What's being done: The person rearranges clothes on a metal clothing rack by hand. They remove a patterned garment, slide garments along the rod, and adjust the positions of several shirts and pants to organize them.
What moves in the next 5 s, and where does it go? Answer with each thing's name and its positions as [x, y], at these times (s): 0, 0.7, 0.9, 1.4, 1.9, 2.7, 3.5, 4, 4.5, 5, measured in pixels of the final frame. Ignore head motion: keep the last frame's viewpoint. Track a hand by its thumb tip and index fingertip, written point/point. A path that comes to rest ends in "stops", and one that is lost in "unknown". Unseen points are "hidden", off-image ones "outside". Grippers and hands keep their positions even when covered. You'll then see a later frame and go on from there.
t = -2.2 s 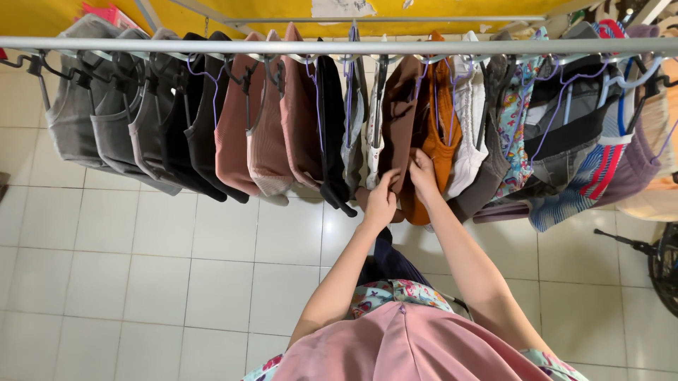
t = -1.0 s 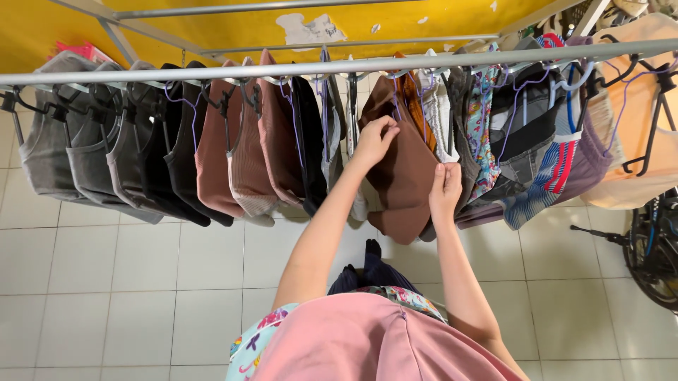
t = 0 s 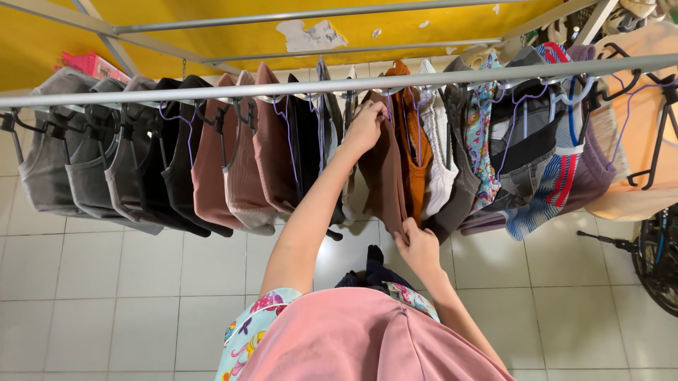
brown garment on hanger: [383, 169] [378, 172] [378, 177] [362, 164] stops
pink ribbed top: [274, 148] [274, 148] [274, 148] [274, 148] [274, 148] [274, 148] [278, 160] [290, 170] [273, 202] [276, 215]
pale pink tank top: [244, 169] [244, 169] [244, 169] [244, 169] [244, 169] [244, 169] [215, 185] [241, 189] [203, 182] [203, 182]
left hand: [384, 117]/[385, 119] [379, 109]/[382, 111] [380, 116]/[379, 104] [288, 185]/[284, 171] [283, 195]/[282, 180] [212, 201]/[211, 187] [220, 227]/[223, 212] [259, 243]/[258, 233] [248, 252]/[262, 252] [257, 261]/[264, 254]
right hand: [397, 233]/[405, 234] [393, 203]/[397, 207] [391, 205]/[400, 205] [354, 200]/[359, 193] [315, 214]/[317, 193] [251, 215]/[245, 197] [277, 197]/[285, 189] [283, 247]/[288, 245] [263, 275]/[264, 268] [268, 275]/[270, 268]

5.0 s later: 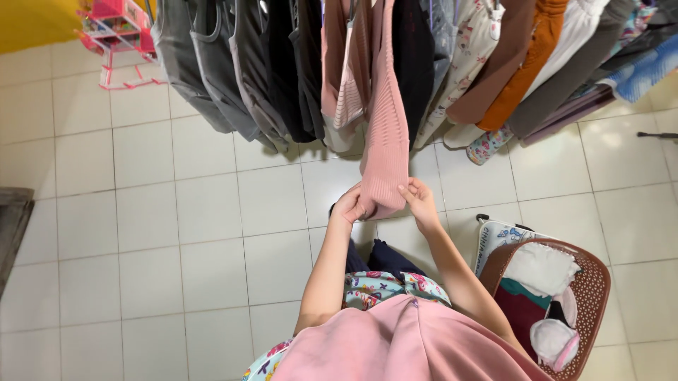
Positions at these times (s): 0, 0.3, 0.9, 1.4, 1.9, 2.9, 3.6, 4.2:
pink ribbed top: [387, 132] [374, 124] [373, 130] [378, 127] [388, 131] [375, 117] [369, 109] [365, 112]
left hand: [370, 182]/[373, 175] [358, 161]/[370, 164] [348, 173]/[349, 178] [353, 178]/[354, 173] [352, 184]/[355, 175] [348, 154]/[349, 151] [345, 151]/[349, 149] [333, 154]/[335, 154]
right hand: [398, 185]/[397, 179] [387, 174]/[397, 160] [385, 172]/[386, 174] [394, 174]/[399, 170] [424, 170]/[419, 171] [371, 182]/[371, 177] [361, 165]/[362, 159] [361, 163]/[369, 155]

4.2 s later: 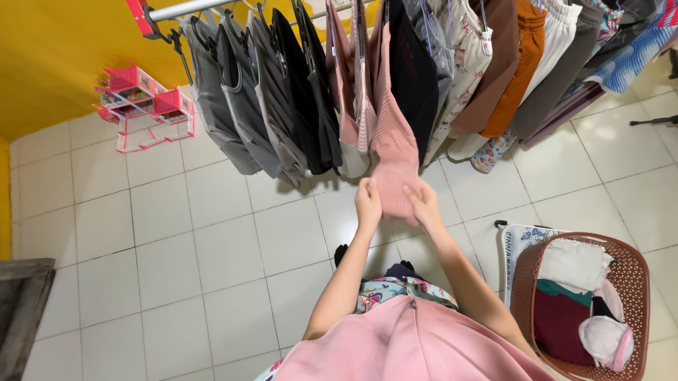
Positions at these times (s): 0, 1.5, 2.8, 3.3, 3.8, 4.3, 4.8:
pink ribbed top: [394, 138] [378, 135] [381, 65] stops
left hand: [372, 180]/[373, 180] [355, 187]/[351, 179] [252, 150]/[248, 142] [274, 134]/[266, 121] [323, 122]/[304, 96] [222, 98]/[180, 81] [174, 61]/[170, 28]
right hand: [403, 186]/[408, 177] [396, 191]/[397, 190] [334, 147]/[334, 138] [364, 114]/[367, 94] [363, 113]/[374, 73] [316, 111]/[307, 67] [228, 69]/[212, 22]

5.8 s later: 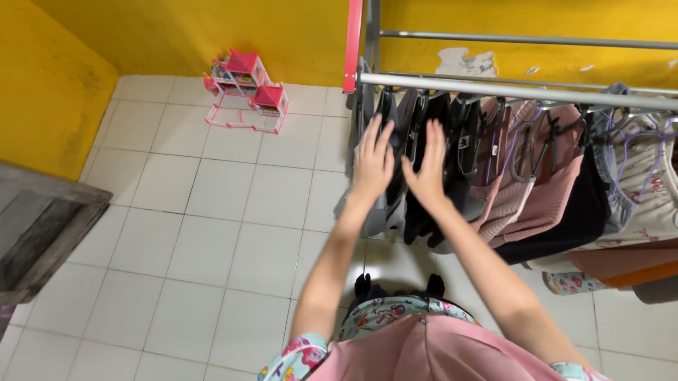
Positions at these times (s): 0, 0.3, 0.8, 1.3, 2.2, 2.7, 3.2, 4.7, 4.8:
brown garment on hanger: [630, 259] [630, 259] [630, 259] [630, 259] [630, 259] [630, 259] [630, 259] outside outside
left hand: [389, 148]/[393, 123] [383, 179]/[389, 147] [397, 181]/[401, 161] [427, 188]/[441, 175] [430, 193]/[439, 169] [470, 192]/[477, 172] [515, 202]/[524, 183] [610, 251]/[606, 215] [617, 242]/[619, 209]
right hand: [404, 157]/[429, 121] [410, 183]/[418, 151] [434, 186]/[455, 154] [458, 191]/[461, 172] [492, 191]/[490, 181] [524, 201]/[517, 189] [573, 201]/[576, 188] [661, 231]/[669, 230] [664, 226]/outside

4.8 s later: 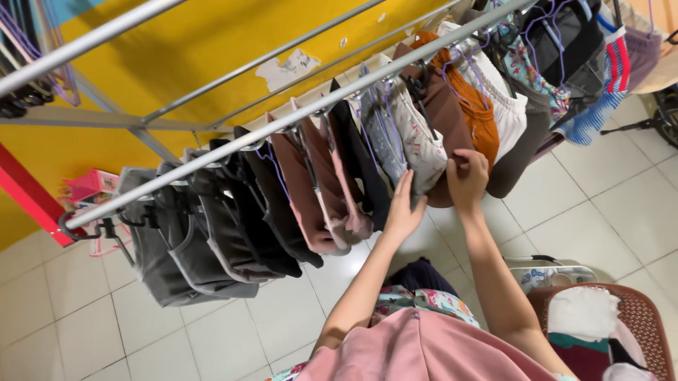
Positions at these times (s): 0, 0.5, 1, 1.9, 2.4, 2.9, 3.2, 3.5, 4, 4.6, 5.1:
brown garment on hanger: [447, 122] [448, 123] [465, 113] [468, 130] [451, 114] [464, 117] stops
blue and red striped garment: [606, 85] [606, 85] [606, 85] [606, 85] [606, 85] [606, 85] [606, 85] [606, 85] [606, 85] [622, 77] [657, 71]
left hand: [424, 197]/[411, 168] [434, 151]/[433, 128] [453, 129]/[455, 109] [449, 84]/[448, 82] [491, 121]/[487, 113] [485, 129]/[490, 120] [507, 119]/[510, 109] [539, 106]/[545, 96] [579, 87]/[586, 71] [596, 54]/[604, 37] [618, 51]/[608, 20]
right hand: [450, 160]/[457, 151] [465, 152]/[461, 141] [467, 150]/[467, 134] [496, 140]/[498, 132] [517, 114]/[515, 100] [536, 110]/[550, 84] [527, 120]/[533, 106] [536, 115]/[542, 97] [587, 102]/[588, 89] [615, 95]/[619, 84] [632, 91]/[637, 84]

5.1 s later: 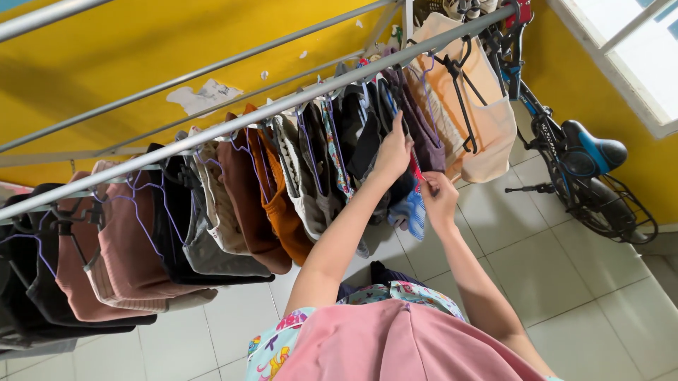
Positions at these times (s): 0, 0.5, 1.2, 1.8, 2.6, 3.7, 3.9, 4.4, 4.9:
blue and red striped garment: [412, 175] [415, 174] [408, 195] stops
purple garment: [424, 135] [425, 138] [413, 134] [417, 142] [420, 154] stops
cream pants on black hanger: [440, 116] [440, 116] [440, 116] [440, 121] [463, 151] [485, 227] [482, 227] [476, 223] [457, 202]
left hand: [409, 142]/[400, 112] [405, 132]/[408, 126] [419, 162]/[422, 158] [422, 159]/[424, 153] [411, 163]/[415, 156] [474, 209]/[503, 197] [476, 212]/[505, 203] [477, 225]/[511, 211] [474, 239]/[506, 226]
right hand: [421, 180]/[422, 175] [431, 166]/[442, 156] [449, 168]/[449, 164] [457, 116]/[449, 129] [520, 159]/[516, 182] [554, 233]/[540, 235] [548, 237]/[533, 237] [540, 231]/[528, 228] [518, 216]/[507, 214]

